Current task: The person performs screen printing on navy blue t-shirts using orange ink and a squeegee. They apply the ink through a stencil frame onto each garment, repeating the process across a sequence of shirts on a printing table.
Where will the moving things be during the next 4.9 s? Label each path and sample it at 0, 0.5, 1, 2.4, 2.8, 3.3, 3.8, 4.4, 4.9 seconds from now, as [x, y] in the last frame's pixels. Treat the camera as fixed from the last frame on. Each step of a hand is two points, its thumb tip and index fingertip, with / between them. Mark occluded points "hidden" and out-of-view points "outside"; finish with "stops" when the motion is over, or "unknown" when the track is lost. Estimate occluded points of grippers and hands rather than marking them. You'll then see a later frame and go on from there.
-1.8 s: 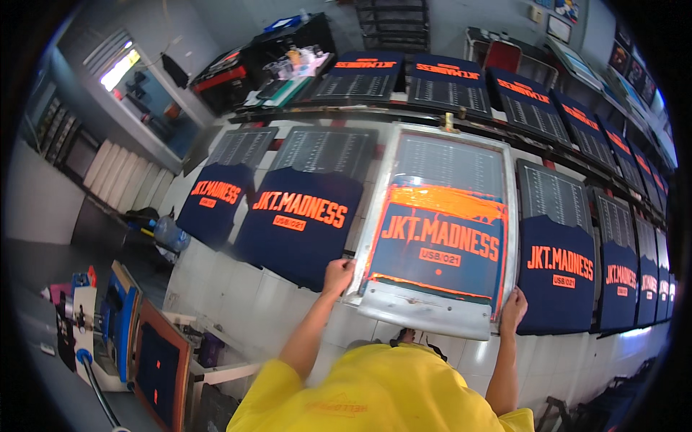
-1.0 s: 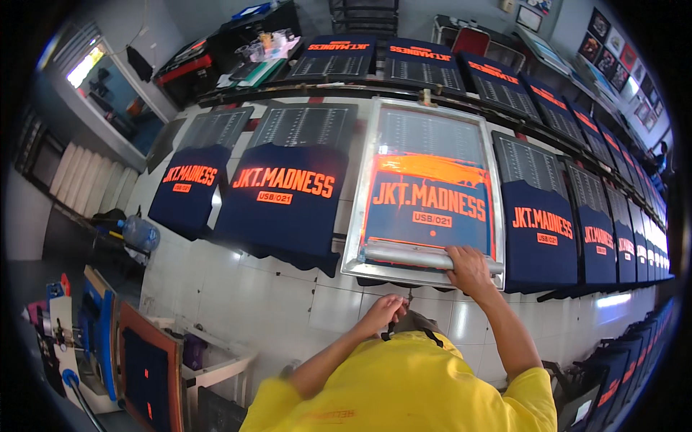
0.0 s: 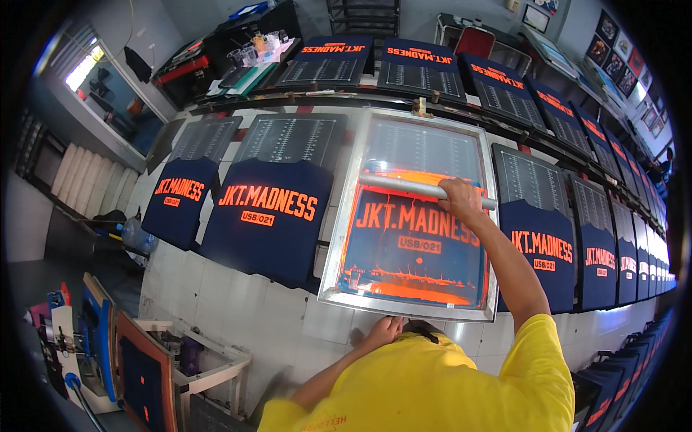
metal-handled squeegee: [428, 191] [423, 211] [426, 284] [416, 297] [427, 256] [435, 189] [428, 244] [421, 289] [418, 293]
right hand: [442, 201]/[443, 192] [439, 221]/[440, 212] [446, 292]/[446, 284] [437, 307]/[437, 299] [447, 263]/[449, 257] [450, 196]/[452, 189] [445, 254]/[447, 245] [440, 302]/[443, 291] [440, 301]/[441, 296]

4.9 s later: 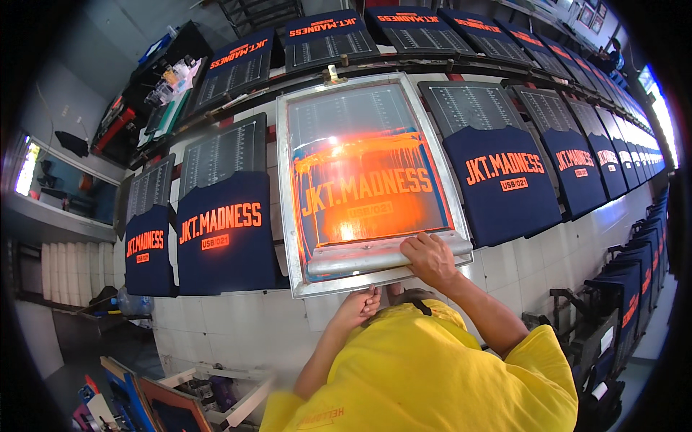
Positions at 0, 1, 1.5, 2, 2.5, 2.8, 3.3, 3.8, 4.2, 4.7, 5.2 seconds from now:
metal-handled squeegee: [389, 257] [391, 268] [391, 268] [391, 268] [389, 265] [389, 249] [391, 255] [391, 247] [388, 236] [371, 163] [368, 203]
left hand: [373, 286]/[378, 295] [296, 274]/[301, 272] [286, 263]/[285, 263] [286, 261]/[287, 265] [332, 298]/[335, 276] [327, 268]/[329, 255] [323, 273]/[328, 257] [324, 266]/[329, 249] [321, 255]/[327, 237] [310, 182]/[314, 173] [298, 226]/[305, 210]
right hand: [411, 258]/[409, 253] [464, 221]/[467, 209] [464, 217]/[462, 212] [462, 217]/[460, 213] [456, 275]/[448, 253] [452, 244]/[450, 233] [452, 256]/[455, 245] [454, 245]/[452, 235] [451, 229]/[446, 215] [428, 153]/[427, 147] [434, 196]/[431, 186]

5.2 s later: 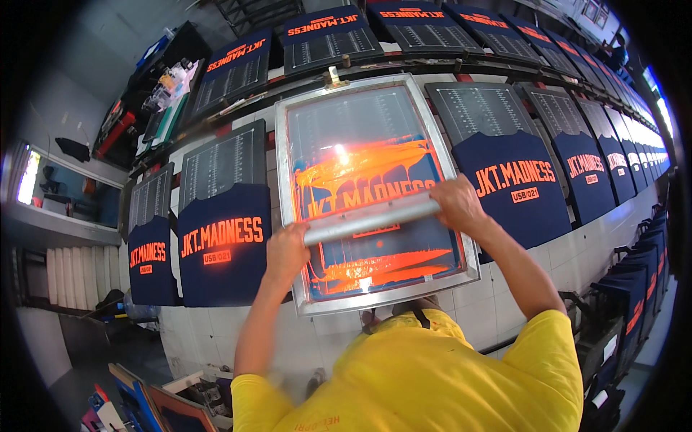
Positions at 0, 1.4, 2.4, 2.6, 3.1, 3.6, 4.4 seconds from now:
metal-handled squeegee: [371, 219] [357, 174] [384, 281] [381, 283] [546, 246] stops
left hand: [299, 244]/[306, 227] [290, 193]/[296, 185] [322, 308]/[328, 290] [325, 313]/[327, 293] [288, 275]/[286, 272] [282, 276]/[284, 279] [270, 270]/[275, 272]
right hand: [441, 210]/[437, 200] [424, 161]/[424, 155] [440, 296]/[444, 273] [437, 300]/[443, 274] [471, 237]/[469, 230] [466, 231]/[464, 228] [467, 227]/[462, 233]

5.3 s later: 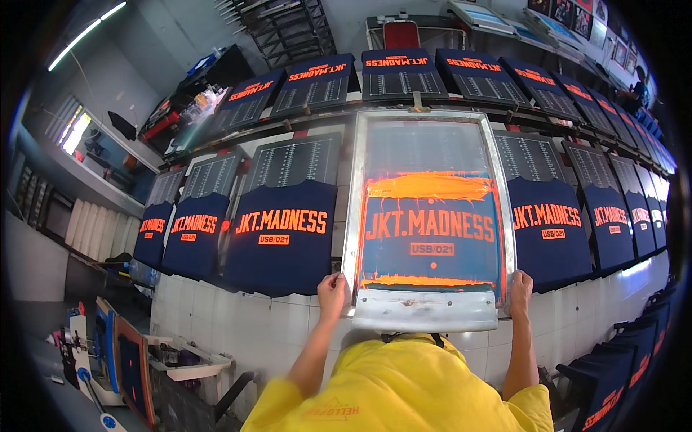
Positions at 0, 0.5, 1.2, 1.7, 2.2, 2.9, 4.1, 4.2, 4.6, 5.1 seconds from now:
metal-handled squeegee: [425, 310] [425, 310] [425, 310] [425, 310] [425, 310] [425, 310] [438, 210] [437, 205] [431, 183] [434, 212]
left hand: [340, 276]/[341, 274] [345, 274]/[345, 273] [345, 267]/[344, 268] [343, 266]/[343, 267] [337, 267]/[338, 270] [333, 266]/[334, 271] [423, 307]/[429, 322] [423, 308]/[427, 324] [423, 313]/[422, 330] [421, 313]/[421, 330]
right hand: [518, 273]/[515, 283] [516, 267]/[515, 276] [512, 257]/[512, 266] [511, 257]/[511, 267] [506, 258]/[503, 266] [501, 256]/[503, 251] [451, 221]/[451, 210] [451, 215]/[451, 205] [446, 189]/[446, 182] [450, 220]/[450, 212]

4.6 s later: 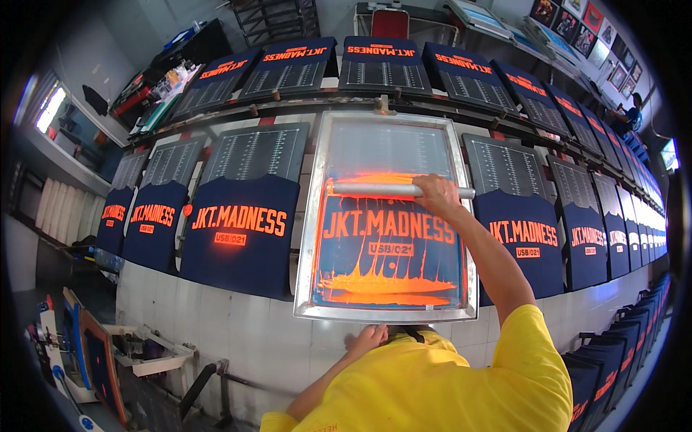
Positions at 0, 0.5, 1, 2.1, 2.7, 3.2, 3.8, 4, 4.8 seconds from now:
metal-handled squeegee: [402, 190] [402, 222] [401, 283] [389, 283] [399, 304] stops
left hand: [384, 323]/[383, 340] [382, 324]/[381, 340] [385, 320]/[382, 337] [384, 320]/[381, 337] [381, 319]/[380, 330] [380, 322]/[380, 329] [357, 338]/[362, 344] [297, 286]/[298, 281] [295, 284]/[291, 282]
right hand: [418, 196]/[418, 188] [419, 231]/[420, 222] [419, 289]/[421, 281] [406, 287]/[406, 279] [419, 311]/[419, 303] [415, 315]/[415, 305] [451, 295]/[457, 281] [473, 280]/[474, 271] [471, 276]/[470, 272]

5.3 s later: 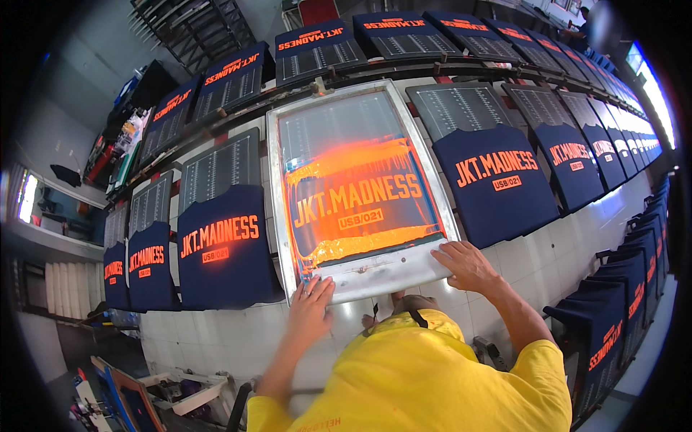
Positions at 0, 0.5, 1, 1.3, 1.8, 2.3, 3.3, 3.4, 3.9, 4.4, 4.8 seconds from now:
metal-handled squeegee: [384, 272] [380, 257] [372, 214] [363, 180] [360, 215] [365, 255] [341, 159] [344, 155] [369, 249] [374, 279] [375, 278]
left hand: [326, 306]/[330, 284] [318, 281]/[320, 269] [310, 235]/[315, 222] [303, 202]/[308, 193] [293, 238]/[299, 225] [303, 270]/[307, 261] [278, 182]/[284, 176] [278, 179]/[282, 172] [299, 268]/[305, 255] [317, 302]/[319, 284] [295, 285]/[285, 271]
right hand: [451, 274]/[437, 252] [445, 254]/[443, 243] [432, 202]/[430, 193] [420, 166]/[418, 162] [424, 202]/[423, 197] [431, 242]/[425, 234] [409, 143]/[407, 142] [412, 140]/[410, 139] [437, 239]/[435, 233] [424, 288]/[431, 259] [452, 246]/[455, 228]

